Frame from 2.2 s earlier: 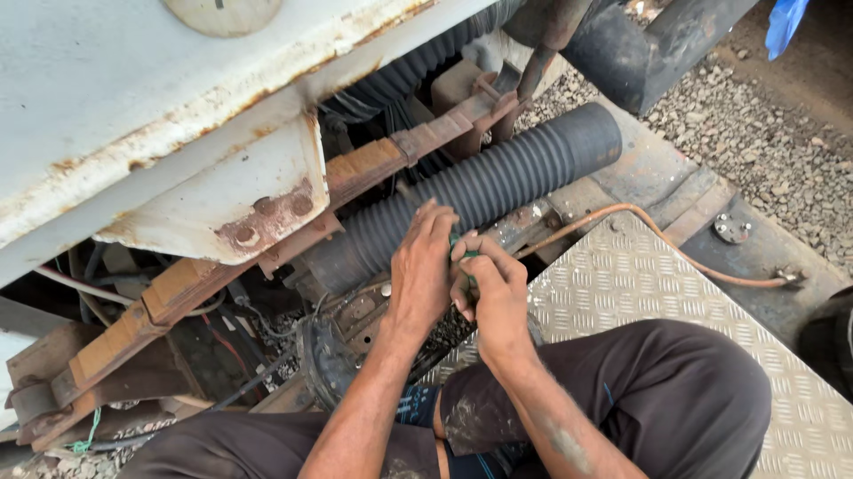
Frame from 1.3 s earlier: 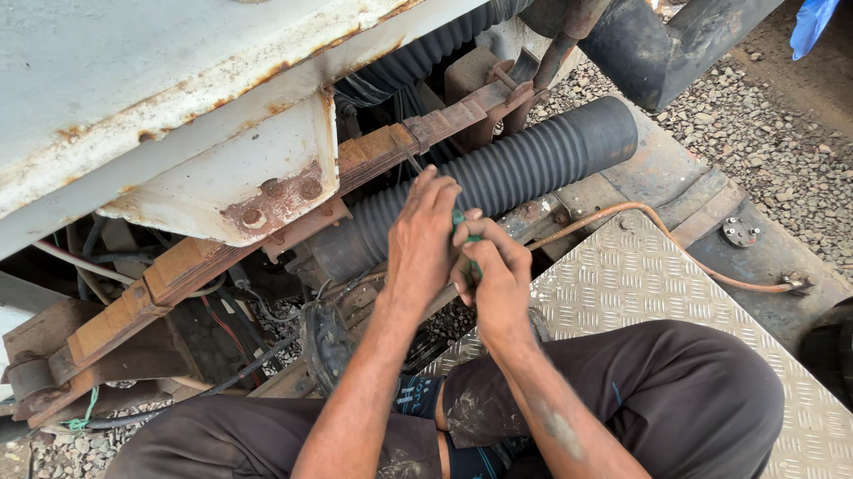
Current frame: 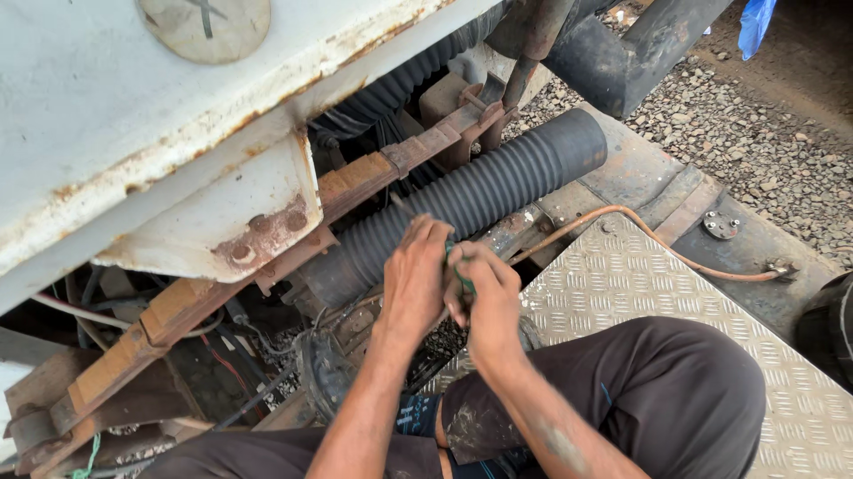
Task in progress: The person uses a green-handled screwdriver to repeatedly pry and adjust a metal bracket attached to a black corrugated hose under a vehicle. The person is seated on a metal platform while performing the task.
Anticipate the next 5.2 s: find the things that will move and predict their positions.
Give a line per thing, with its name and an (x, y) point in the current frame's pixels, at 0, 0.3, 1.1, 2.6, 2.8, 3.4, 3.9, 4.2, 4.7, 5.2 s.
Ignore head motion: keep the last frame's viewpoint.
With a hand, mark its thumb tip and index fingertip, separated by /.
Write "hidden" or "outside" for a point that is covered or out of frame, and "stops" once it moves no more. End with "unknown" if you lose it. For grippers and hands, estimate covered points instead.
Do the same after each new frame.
green-handled screwdriver: (445, 249) (446, 238) (432, 219) (456, 229) (459, 230) (457, 227) (447, 236) (446, 235) (434, 221) (432, 220)
left hand: (452, 247)/(441, 232) (452, 237)/(429, 195) (400, 221)/(398, 221) (457, 244)/(448, 195) (458, 245)/(452, 196) (436, 221)/(432, 200) (445, 212)/(424, 213) (446, 202)/(417, 208) (430, 190)/(411, 199) (429, 189)/(411, 200)
right hand: (470, 262)/(452, 262) (462, 272)/(446, 258) (435, 270)/(436, 256) (500, 237)/(473, 241) (507, 241)/(478, 242) (505, 240)/(491, 256) (462, 245)/(458, 229) (461, 241)/(458, 227) (446, 231)/(443, 217) (447, 228)/(447, 213)

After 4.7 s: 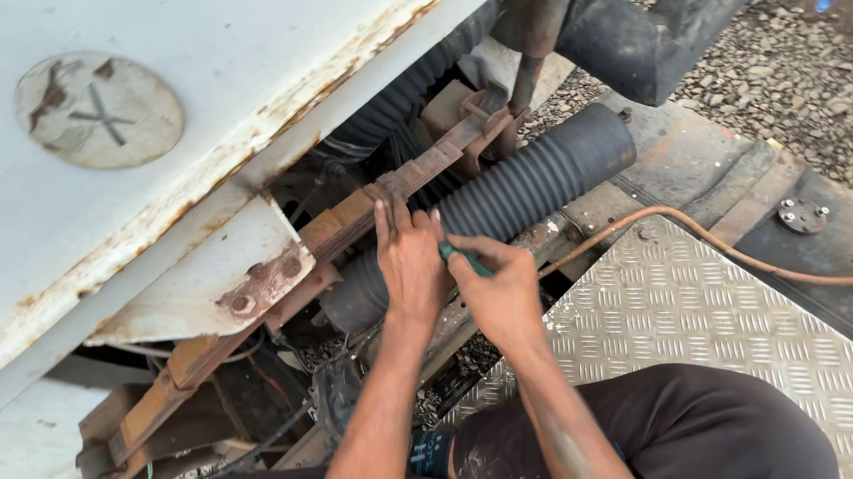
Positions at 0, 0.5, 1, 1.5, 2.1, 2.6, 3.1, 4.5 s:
green-handled screwdriver: (441, 246) (439, 245) (437, 251) (458, 251) (450, 282) (470, 258) (452, 254) (461, 244)
left hand: (435, 213)/(419, 222) (434, 211)/(419, 223) (433, 219)/(417, 227) (447, 220)/(427, 224) (448, 253)/(436, 257) (462, 223)/(443, 230) (442, 217)/(425, 225) (450, 213)/(431, 221)
right hand: (451, 258)/(450, 242) (452, 256)/(452, 237) (451, 263)/(451, 245) (472, 259)/(465, 249) (465, 280)/(461, 269) (493, 267)/(483, 253) (471, 260)/(462, 246) (483, 251)/(469, 239)

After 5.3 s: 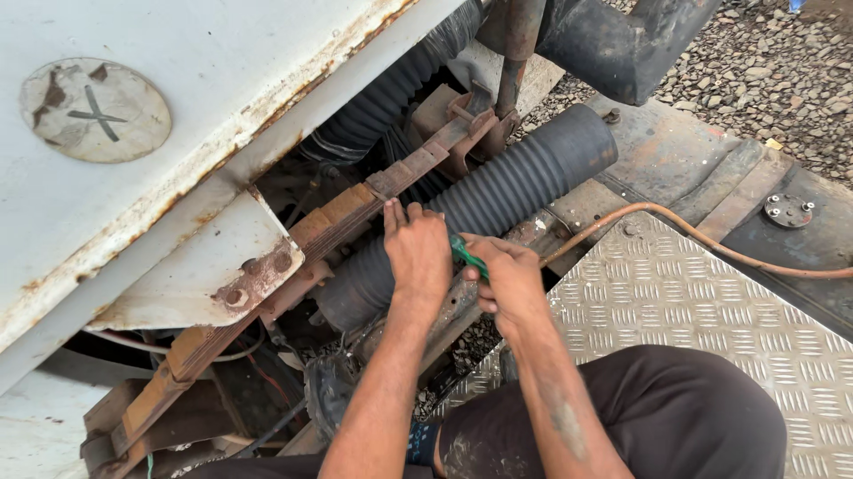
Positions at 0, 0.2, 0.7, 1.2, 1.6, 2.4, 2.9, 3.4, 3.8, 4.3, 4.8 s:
green-handled screwdriver: (450, 241) (457, 257) (442, 242) (413, 255) (417, 272) (400, 286) (400, 280) (415, 278) (408, 271) (403, 272) (404, 279)
left hand: (443, 215)/(426, 219) (440, 249)/(441, 243) (428, 261)/(413, 218) (400, 274)/(394, 260) (390, 254)/(411, 246) (379, 245)/(400, 254) (385, 245)/(408, 251) (405, 254)/(428, 265) (403, 255)/(426, 267) stops
right hand: (474, 249)/(461, 239) (475, 253)/(467, 249) (485, 248)/(466, 233) (457, 282)/(447, 280) (436, 305)/(438, 329) (407, 323)/(404, 292) (409, 316)/(410, 283) (422, 308)/(408, 267) (416, 310)/(404, 271) stops

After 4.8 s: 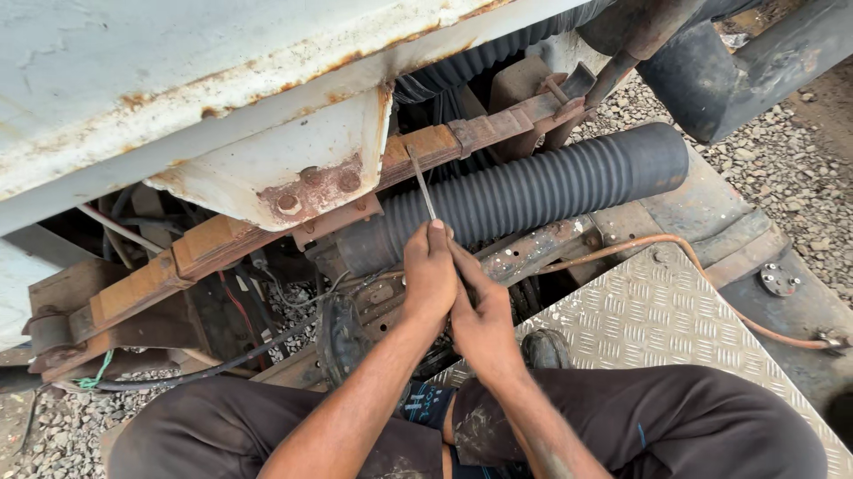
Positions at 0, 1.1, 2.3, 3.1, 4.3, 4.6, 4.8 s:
green-handled screwdriver: (440, 239) (477, 230) (466, 221) (473, 236) (463, 215) (461, 213) (476, 241)
left hand: (435, 215)/(451, 230) (477, 232)/(477, 205) (487, 198)/(462, 220) (484, 200)/(467, 219) (484, 203)/(468, 214) (479, 197)/(468, 212) (484, 201)/(468, 219)
right hand: (451, 274)/(445, 228) (491, 281)/(490, 227) (482, 245)/(458, 228) (491, 256)/(465, 230) (474, 254)/(460, 220) (470, 248)/(458, 211) (481, 262)/(463, 223)

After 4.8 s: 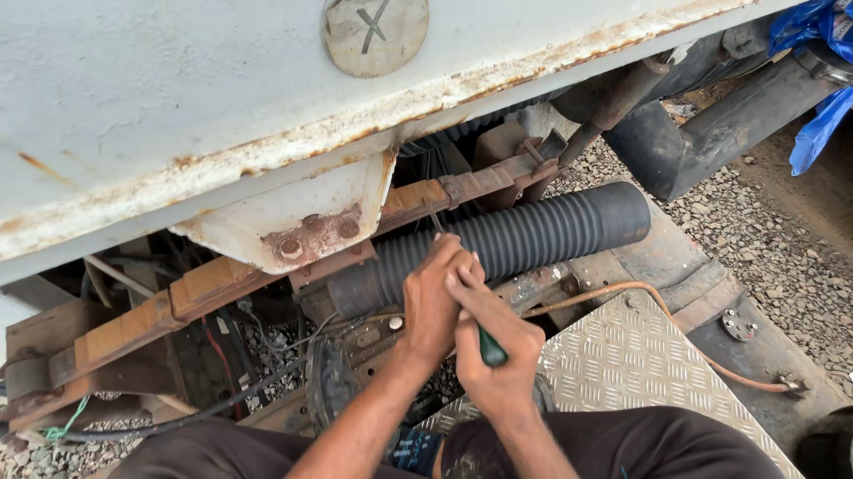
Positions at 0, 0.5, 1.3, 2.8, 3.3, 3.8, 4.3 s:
green-handled screwdriver: (464, 286) (462, 267) (464, 287) (464, 275) (464, 268) (461, 271) (454, 257)
left hand: (471, 249)/(456, 265) (478, 257)/(467, 263) (476, 265)/(464, 273) (484, 252)/(465, 256) (484, 251)/(467, 253) (475, 240)/(460, 245) (473, 244)/(456, 253)
right hand: (469, 306)/(453, 269) (475, 305)/(463, 274) (470, 315)/(459, 279) (475, 303)/(468, 273) (481, 299)/(475, 271) (469, 291)/(461, 261) (466, 290)/(457, 262)

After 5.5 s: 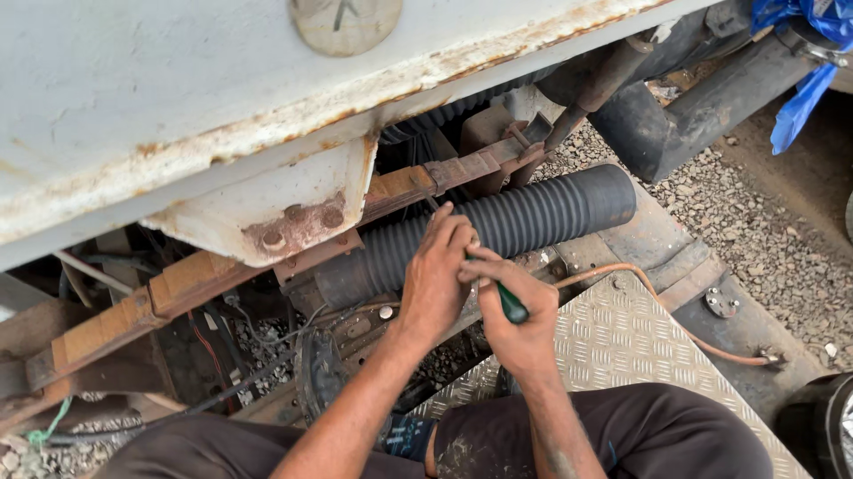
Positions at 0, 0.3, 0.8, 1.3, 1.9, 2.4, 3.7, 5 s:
green-handled screwdriver: (471, 255) (474, 259) (457, 252) (450, 250) (455, 250) (442, 249) (452, 252) (424, 248)
left hand: (464, 261)/(470, 236) (468, 272)/(474, 245) (460, 257)/(463, 233) (456, 255)/(458, 235) (465, 254)/(457, 236) (452, 252)/(447, 239) (454, 253)/(446, 239) (433, 242)/(434, 232)
right hand: (489, 280)/(468, 264) (497, 291)/(473, 276) (476, 282)/(457, 268) (463, 286)/(445, 269) (466, 281)/(448, 262) (456, 283)/(438, 262) (462, 283)/(442, 265) (440, 286)/(422, 267)

